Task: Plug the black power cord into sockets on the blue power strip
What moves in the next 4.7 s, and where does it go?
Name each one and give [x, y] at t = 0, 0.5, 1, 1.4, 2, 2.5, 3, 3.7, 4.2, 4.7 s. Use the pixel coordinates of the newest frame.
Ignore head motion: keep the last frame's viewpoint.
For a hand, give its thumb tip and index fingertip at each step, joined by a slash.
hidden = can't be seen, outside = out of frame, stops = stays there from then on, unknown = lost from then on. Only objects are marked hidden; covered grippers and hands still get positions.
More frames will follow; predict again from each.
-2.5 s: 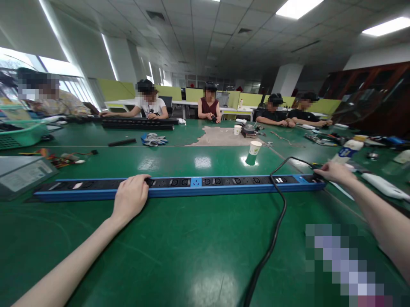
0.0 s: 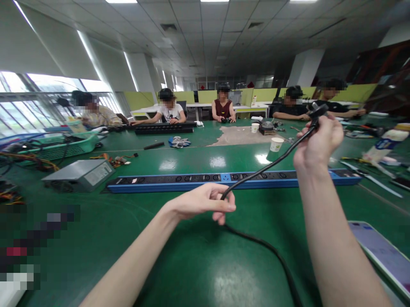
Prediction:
black power cord: [232, 230] [195, 150] [182, 243] [181, 226] [173, 222] [154, 259] [160, 260] [164, 254] [131, 226] [143, 205]
left hand: [237, 212]/[233, 209] [157, 148]/[153, 162] [131, 179]/[127, 178] [130, 177]/[128, 173] [128, 181]/[130, 177] [128, 181]/[131, 178] [128, 182]/[131, 178] [167, 192]/[167, 189] [148, 167]/[153, 167] [130, 160]/[129, 154]
right hand: [320, 118]/[326, 114] [337, 116]/[346, 113] [208, 145]/[208, 141] [141, 166]/[149, 166] [138, 171]/[147, 169] [135, 176]/[142, 170] [138, 158]/[145, 159] [170, 155]/[167, 156] [170, 157]/[167, 164] [154, 171]/[155, 170]

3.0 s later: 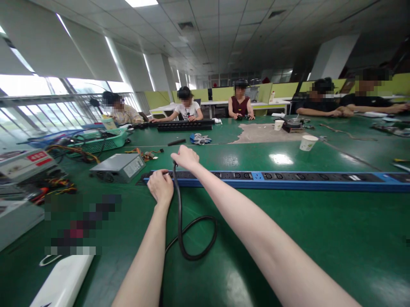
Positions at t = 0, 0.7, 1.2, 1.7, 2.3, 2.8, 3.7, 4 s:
black power cord: [202, 255] [216, 251] [180, 220] [183, 200] [178, 195] stops
left hand: [165, 176]/[167, 173] [222, 188]/[215, 185] [198, 162]/[198, 162] [171, 155]/[169, 149] [177, 177]/[173, 169] unknown
right hand: [176, 153]/[180, 154] [206, 152]/[202, 152] [206, 153]/[201, 160] [193, 167]/[192, 165] [192, 163]/[194, 165] [188, 163]/[194, 165] [186, 166]/[192, 166] [187, 166]/[193, 169]

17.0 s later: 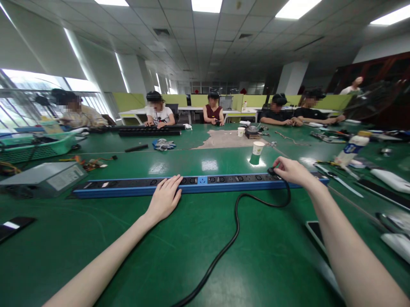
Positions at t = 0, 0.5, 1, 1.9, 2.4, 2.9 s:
black power cord: [238, 226] [248, 228] [251, 230] [257, 235] [257, 237] [282, 242]
right hand: [273, 172]/[272, 169] [308, 158]/[304, 157] unknown

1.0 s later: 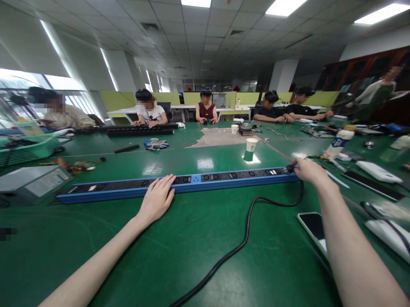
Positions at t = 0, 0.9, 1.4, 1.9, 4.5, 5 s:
black power cord: [246, 226] [251, 229] [252, 232] [276, 235] [258, 227] [273, 207]

